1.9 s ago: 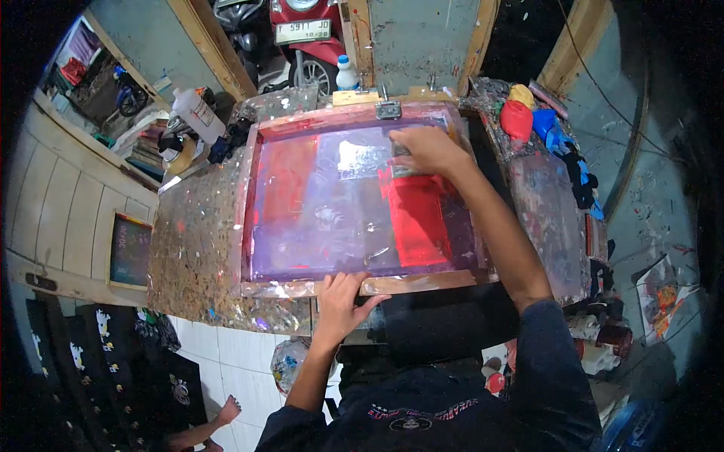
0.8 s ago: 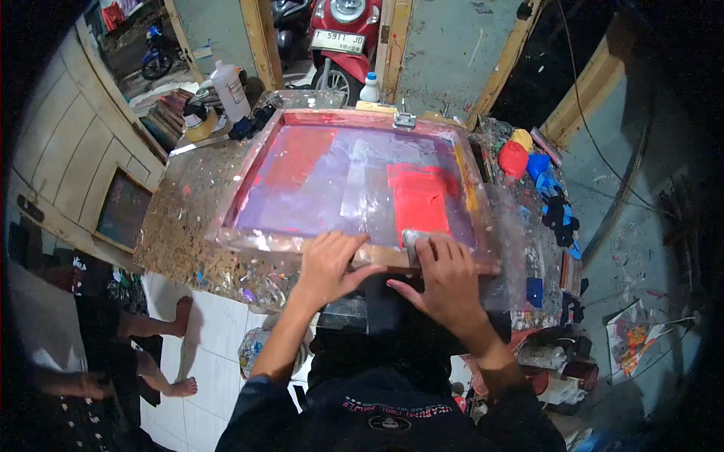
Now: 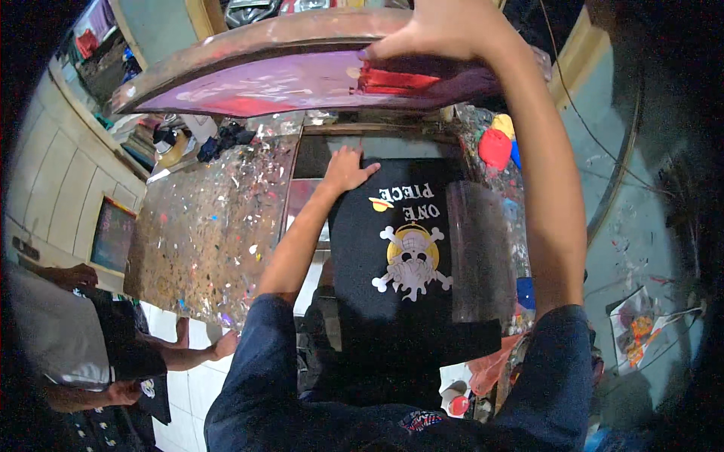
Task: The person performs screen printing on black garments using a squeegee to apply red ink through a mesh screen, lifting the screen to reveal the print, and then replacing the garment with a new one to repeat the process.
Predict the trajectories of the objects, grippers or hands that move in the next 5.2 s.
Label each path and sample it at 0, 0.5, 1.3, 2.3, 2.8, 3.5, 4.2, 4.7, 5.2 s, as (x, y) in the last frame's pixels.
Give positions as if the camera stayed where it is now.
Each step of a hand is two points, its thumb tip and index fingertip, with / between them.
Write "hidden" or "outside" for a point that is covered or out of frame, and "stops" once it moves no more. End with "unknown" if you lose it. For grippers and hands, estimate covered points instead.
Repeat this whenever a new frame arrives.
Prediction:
wooden screen printing frame with purple mesh: (334, 75) (320, 55) (320, 68) (319, 65) (316, 67) (323, 62) (346, 149) (327, 209) (326, 209)
small squeegee: hidden hidden hidden hidden hidden hidden hidden (375, 262) (377, 178)
black garment with skull print: (405, 258) (266, 252) (142, 274) hidden hidden hidden hidden hidden hidden
black garment with skull print: hidden (377, 266) (377, 266) (415, 252) (411, 254) (411, 259) (393, 330) stops
transparent plastic sheet: (481, 251) (481, 251) (447, 246) (414, 251) (411, 251) (415, 253) (523, 258) stops
left hand: (376, 166)/(357, 159) (174, 197)/(163, 202) (461, 296)/(455, 276) (352, 302)/(340, 246) (353, 302)/(340, 247) (351, 298)/(342, 246) (360, 237)/(316, 172) (345, 305)/(324, 275) (342, 307)/(321, 286)
right hand: (378, 50)/outside (404, 11)/outside (378, 7)/outside outside outside outside (360, 185)/(394, 134) (370, 263)/(376, 242) (367, 180)/(372, 162)

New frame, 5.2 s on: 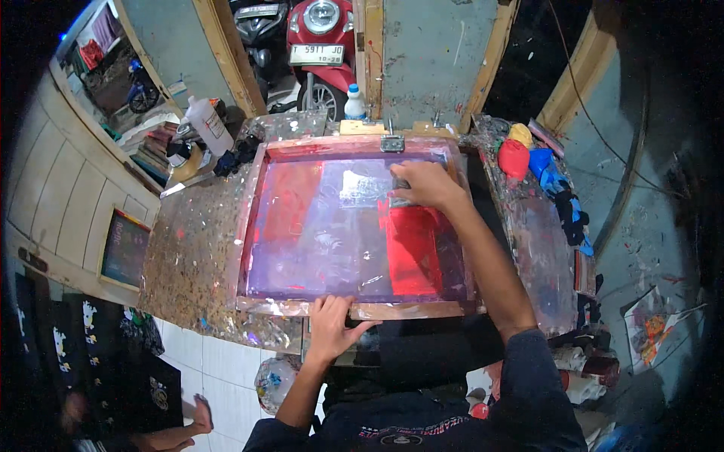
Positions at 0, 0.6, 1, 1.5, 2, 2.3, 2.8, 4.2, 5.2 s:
wooden screen printing frame with purple mesh: (355, 226) (353, 227) (353, 227) (339, 168) (349, 100) (356, 86) (348, 77) hidden (357, 83)
small squeegee: (404, 193) (407, 245) (420, 290) (447, 154) hidden hidden hidden hidden hidden
black garment with skull print: (439, 345) (439, 345) (439, 345) (439, 345) (439, 345) (441, 271) (346, 258) hidden hidden
black garment with skull print: hidden hidden hidden hidden hidden hidden (461, 273) (442, 273) (439, 274)
transparent plastic sheet: (543, 260) (543, 260) (543, 260) (474, 285) (503, 268) (503, 268) (503, 268) (446, 265) (446, 266)
left hand: (373, 324)/(352, 304) (375, 322)/(353, 302) (378, 320)/(355, 293) (438, 281)/(430, 250) (410, 193)/(391, 180) (398, 180)/(381, 173) (230, 195)/(220, 186) (378, 316)/(365, 261) (373, 308)/(368, 266)
right hand: (394, 196)/(398, 178) (399, 244)/(406, 232) (407, 314)/(418, 292) (416, 202)/(446, 132) (429, 71)/(442, 5) (424, 55)/outside (424, 34)/outside unknown

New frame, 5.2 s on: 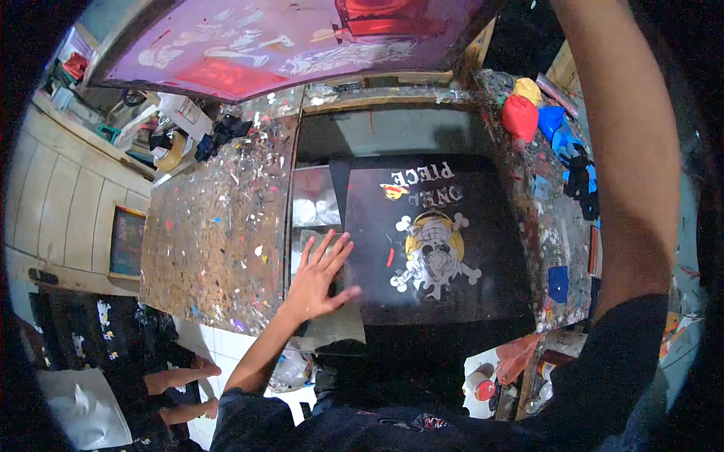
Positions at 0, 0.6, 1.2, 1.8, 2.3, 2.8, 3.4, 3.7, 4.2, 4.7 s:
wooden screen printing frame with purple mesh: (292, 43) (294, 159) (335, 205) (333, 204) (333, 204) (312, 204) (279, 47) (298, 32) (273, 35) (238, 69)
small squeegee: hidden hidden (393, 250) (385, 166) (385, 210) (394, 266) outside hidden hidden hidden
black garment with skull print: (433, 251) (394, 354) (394, 354) (394, 354) (394, 354) (394, 354) (394, 354) (432, 253) (268, 266) (212, 293)
transparent plastic sheet: (436, 245) (547, 247) stops
left hand: (358, 290)/(351, 244) (373, 261)/(290, 189) (362, 309)/(339, 275) (362, 309)/(339, 279) (363, 305)/(341, 276) (352, 303)/(327, 267) (377, 141)/(359, 133) (387, 139)/(371, 137) (143, 236)/(143, 240) (190, 248)/(171, 238)
right hand: outside (348, 194)/(392, 126) (385, 251)/(392, 230) (373, 167)/(381, 149) (382, 215)/(386, 199) (377, 307)/(389, 271) outside outside outside outside

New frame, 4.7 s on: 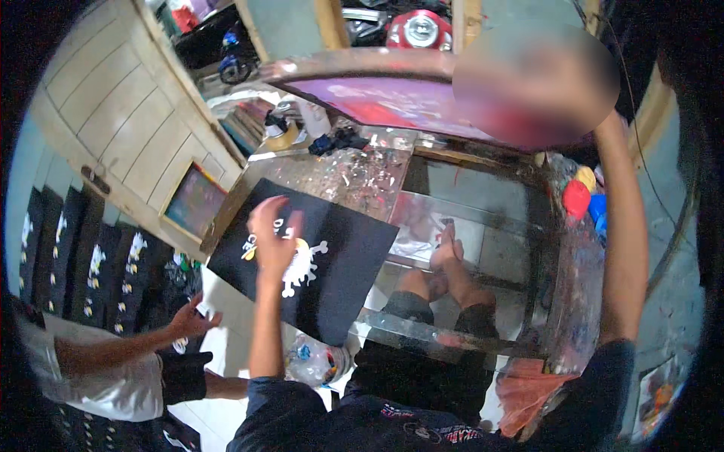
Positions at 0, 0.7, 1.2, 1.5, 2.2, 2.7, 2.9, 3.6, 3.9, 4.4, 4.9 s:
wooden screen printing frame with purple mesh: (413, 102) (410, 223) (411, 225) (411, 223) (410, 223) (415, 225) (417, 225) (423, 224) stops
small squeegee: hidden (466, 286) (472, 260) (506, 257) (458, 233) (479, 253) (475, 265) (476, 215) (476, 204) (470, 248) (477, 230)
black garment with skull print: (303, 260) (186, 286) hidden hidden hidden hidden hidden hidden hidden hidden hidden
left hand: (298, 216)/(285, 201) (411, 307)/(396, 284) (406, 315)/(401, 290) (407, 320)/(407, 292) (407, 319)/(404, 292) (410, 313)/(400, 292) (410, 313)/(399, 289) stops
right hand: (519, 96)/(531, 53) (463, 309)/(472, 292) (474, 267)/(491, 259) (511, 242)/(529, 246) (460, 240)/(466, 227) (484, 258)/(489, 240) (478, 270)/(484, 253) (473, 219)/(482, 206) (479, 211)/(476, 193) (477, 260)/(477, 248) (476, 228)/(481, 214)

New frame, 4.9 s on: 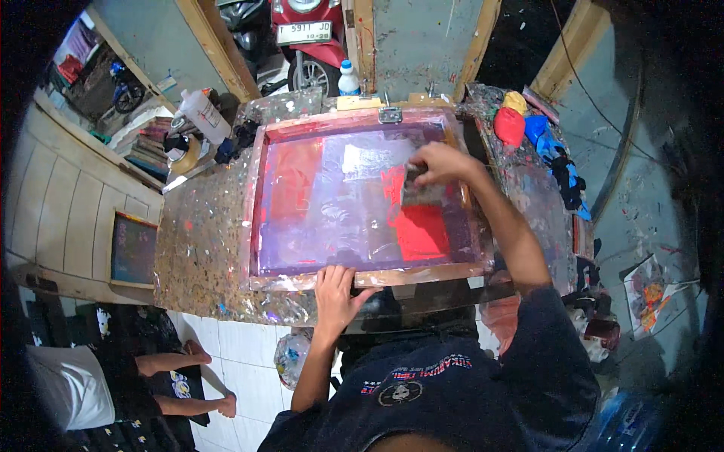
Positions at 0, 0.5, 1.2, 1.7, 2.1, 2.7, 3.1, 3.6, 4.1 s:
wooden screen printing frame with purple mesh: (364, 199) (365, 197) (367, 195) (359, 199) (357, 201) (355, 201) (355, 201) (345, 206) (354, 201)
small squeegee: (420, 186) (408, 177) (429, 260) stops
metal screw clamp: (389, 114) (389, 114) (389, 114) (392, 120) (400, 124) (398, 122) (399, 125) (387, 128) (396, 121)
left hand: (375, 290)/(356, 271) (376, 289)/(356, 272) (376, 290)/(357, 273) (373, 300)/(356, 277) (380, 310)/(362, 283) (378, 309)/(362, 281) (377, 306)/(361, 278) (373, 307)/(354, 282) (378, 303)/(361, 276)
right hand: (418, 184)/(419, 168) (415, 182)/(417, 175) (431, 286)/(426, 268) (381, 94)/(398, 98) (387, 98)/(395, 100) (389, 92)/(388, 102) (390, 99)/(394, 105) (383, 102)/(385, 109) (384, 99)/(400, 104)

